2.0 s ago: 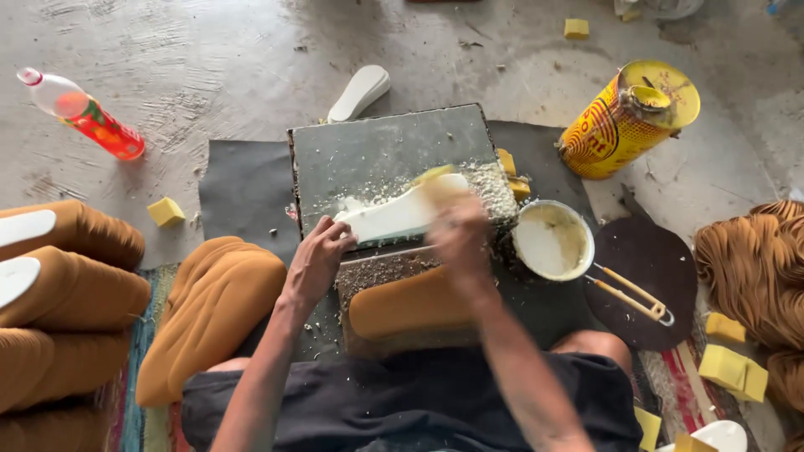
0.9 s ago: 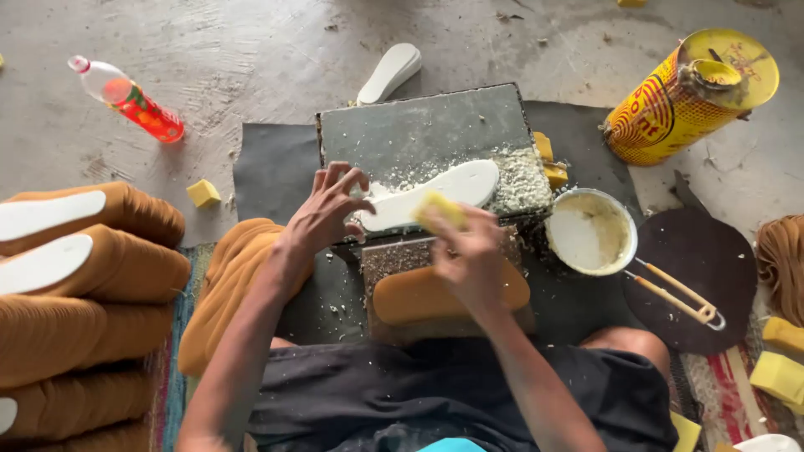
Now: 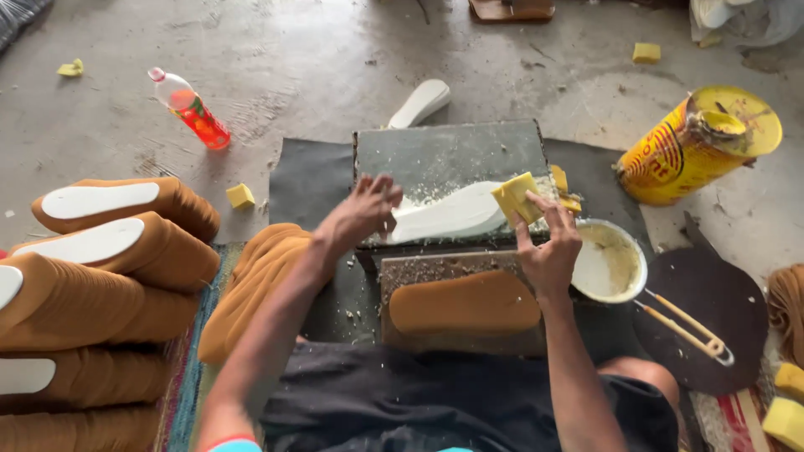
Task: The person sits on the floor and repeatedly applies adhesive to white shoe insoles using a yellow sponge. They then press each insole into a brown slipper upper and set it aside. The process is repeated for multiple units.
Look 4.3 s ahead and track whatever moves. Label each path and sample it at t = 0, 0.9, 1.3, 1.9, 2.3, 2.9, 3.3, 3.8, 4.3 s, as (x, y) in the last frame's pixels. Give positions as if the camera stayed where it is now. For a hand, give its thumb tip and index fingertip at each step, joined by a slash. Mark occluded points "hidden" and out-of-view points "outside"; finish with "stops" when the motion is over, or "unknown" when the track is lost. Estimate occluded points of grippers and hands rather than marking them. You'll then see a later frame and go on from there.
yellow glue sponge: (518, 198) (470, 204) stops
white insole: (446, 212) (415, 331) (456, 299) (456, 298) (457, 297) (460, 302) (456, 300) (456, 300) hidden
brown slipper upper: (251, 301) (251, 301) (251, 301) (251, 301) (251, 301) (251, 301) (251, 301) (409, 328) (465, 294)
left hand: (387, 233)/(386, 232) (349, 336)/(344, 324) (391, 307)/(374, 283) (401, 306)/(388, 291) (403, 306)/(389, 291) (411, 318)/(424, 287) (284, 267)/(269, 259) (389, 352)/(406, 345) (393, 306)/(390, 290)
right hand: (518, 217)/(531, 194) (488, 325)/(494, 305) (520, 299)/(529, 285) (508, 314)/(504, 310) (477, 319)/(482, 301) (485, 333)/(483, 309) (441, 437)/(443, 440) (441, 364)/(461, 320) (525, 295)/(529, 287)

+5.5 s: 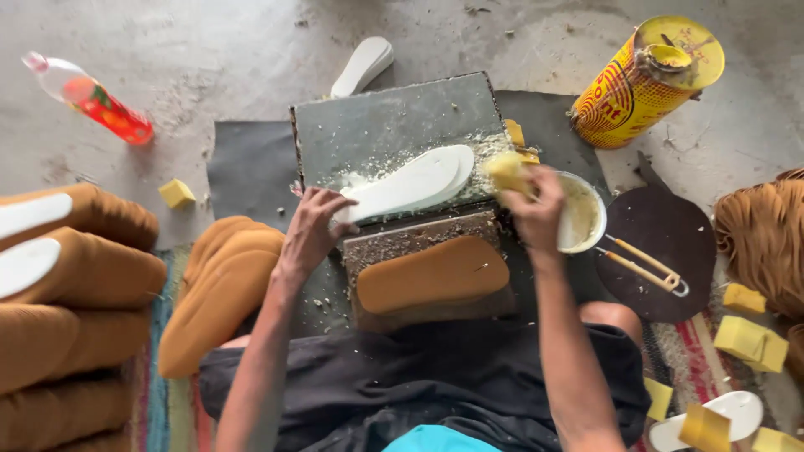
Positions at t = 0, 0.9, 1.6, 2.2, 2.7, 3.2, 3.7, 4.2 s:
yellow glue sponge: (506, 172) (537, 182) (393, 170) (343, 199) (385, 205) (466, 148) (460, 166) (452, 173)
white insole: (406, 186) (406, 186) (406, 186) (406, 186) (406, 186) (406, 186) (354, 236) (401, 314)
left hand: (353, 229)/(357, 204) (361, 225)/(362, 205) (364, 229)/(362, 219) (427, 170)/(468, 131) (348, 230)/(356, 210) (352, 226)/(356, 215) (281, 266)/(278, 251) (324, 334)/(326, 329)
right hand: (509, 193)/(522, 178) (526, 193)/(540, 173) (418, 179)/(402, 167) (364, 248)/(368, 228) (404, 227)/(389, 203) (474, 162)/(472, 142) (459, 193)/(467, 168) (470, 307)/(475, 287)

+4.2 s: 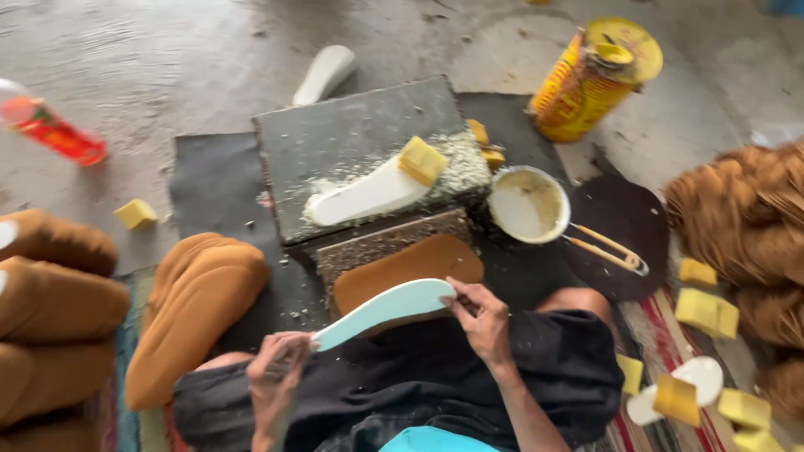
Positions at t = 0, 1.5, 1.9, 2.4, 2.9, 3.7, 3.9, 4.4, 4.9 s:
white insole: (383, 309) (412, 272) (412, 270) (405, 286) (405, 286) (405, 286) hidden hidden hidden
brown slipper upper: (197, 324) (197, 324) (197, 324) (197, 324) (274, 306) (408, 255) (407, 270) stops
left hand: (308, 337)/(309, 332) (360, 293)/(343, 280) (370, 297)/(375, 268) (216, 282)/(201, 269) (270, 308)/(275, 295) (355, 282)/(352, 264) (345, 292)/(344, 286) (340, 294)/(336, 277) (341, 297)/(335, 281)
right hand: (450, 296)/(452, 276) (443, 301)/(428, 268) (447, 305)/(429, 269) (430, 416)/(417, 407) (440, 344)/(445, 319) (477, 247)/(480, 250) (467, 258)/(474, 259) (472, 247)/(478, 243) (470, 249)/(480, 244)

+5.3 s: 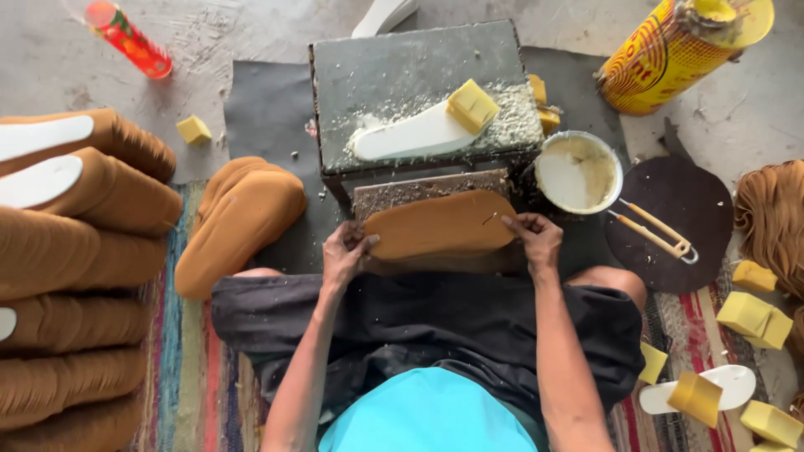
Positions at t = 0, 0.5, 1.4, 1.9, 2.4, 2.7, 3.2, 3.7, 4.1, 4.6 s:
left hand: (375, 239)/(365, 231) (335, 252)/(332, 253) (324, 275)/(311, 263) (325, 262)/(314, 249) (330, 263)/(334, 252) (323, 267)/(326, 252) (345, 281)/(347, 268) (346, 277)/(344, 261) (353, 275)/(365, 256) (334, 237)/(336, 233)
right hand: (506, 220)/(513, 222) (529, 224)/(536, 228) (548, 232)/(551, 230) (544, 231)/(553, 235) (546, 246)/(549, 241) (517, 282)/(530, 283) (518, 280)/(527, 280) (518, 279)/(528, 275) (521, 273)/(531, 266) (515, 266)/(526, 265)

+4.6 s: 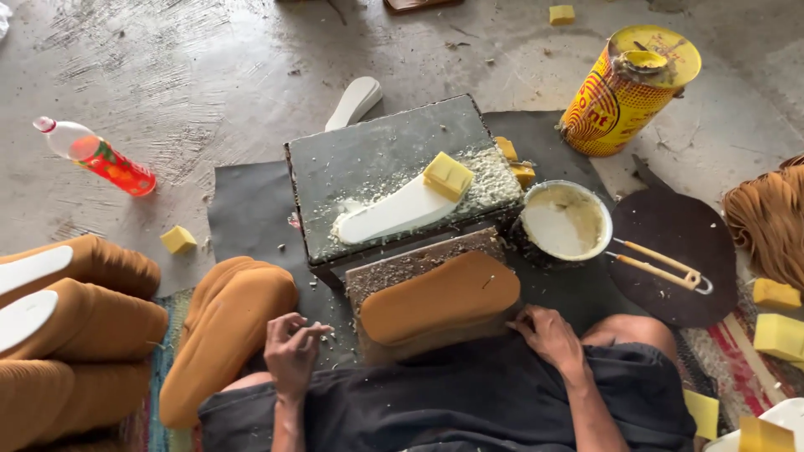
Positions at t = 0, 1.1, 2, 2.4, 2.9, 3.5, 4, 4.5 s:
yellow glue sponge: (448, 176) (448, 176) (448, 176) (400, 145) (406, 147) (581, 192) (545, 217) (525, 174)
left hand: (319, 326)/(320, 322) (323, 316)/(316, 310) (347, 234)/(362, 223) (349, 231)/(361, 221) (348, 229)/(362, 222) (341, 239)/(360, 228) stops
right hand: (512, 324)/(522, 321) (503, 332)/(518, 321) (465, 187)/(484, 178) (411, 161)/(395, 140) (418, 158)/(401, 142) (578, 204)/(591, 181) (565, 215)/(560, 210) (524, 184)/(529, 168)

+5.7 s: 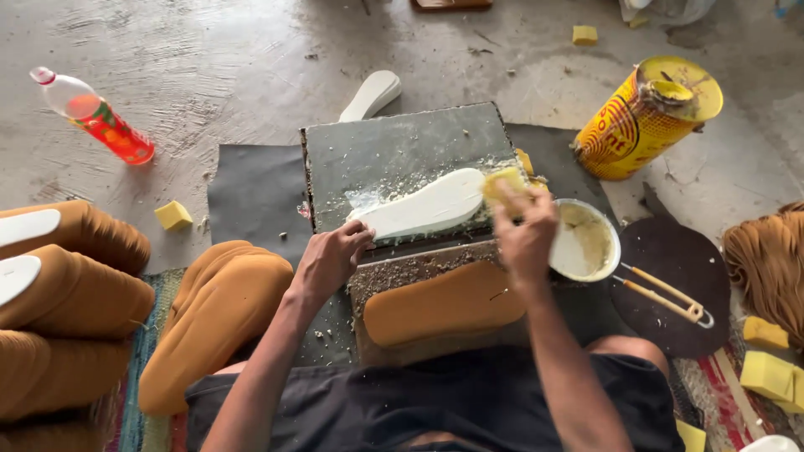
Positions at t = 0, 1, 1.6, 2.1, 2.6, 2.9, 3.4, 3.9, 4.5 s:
yellow glue sponge: (504, 188) (476, 221) (467, 226) (460, 230) (575, 249) (607, 276) (554, 228) (483, 175) (463, 189)
white insole: (420, 208) (420, 208) (420, 208) (420, 208) (420, 208) (420, 208) (420, 208) (420, 208) (367, 255)
left hand: (364, 245)/(372, 238) (396, 203)/(399, 189) (449, 203)/(487, 170) (385, 222)/(383, 211) (373, 246)/(369, 213) (371, 258)/(367, 212) (370, 259)/(375, 251) (371, 248)/(373, 247) (289, 302)/(285, 283)
right hand: (479, 210)/(479, 189) (474, 240)/(483, 212) (381, 258)/(385, 240) (458, 251)/(466, 224) (584, 264)/(590, 245) (622, 294)/(621, 280) (554, 240)/(566, 219) (492, 183)/(497, 169) (463, 221)/(463, 191)

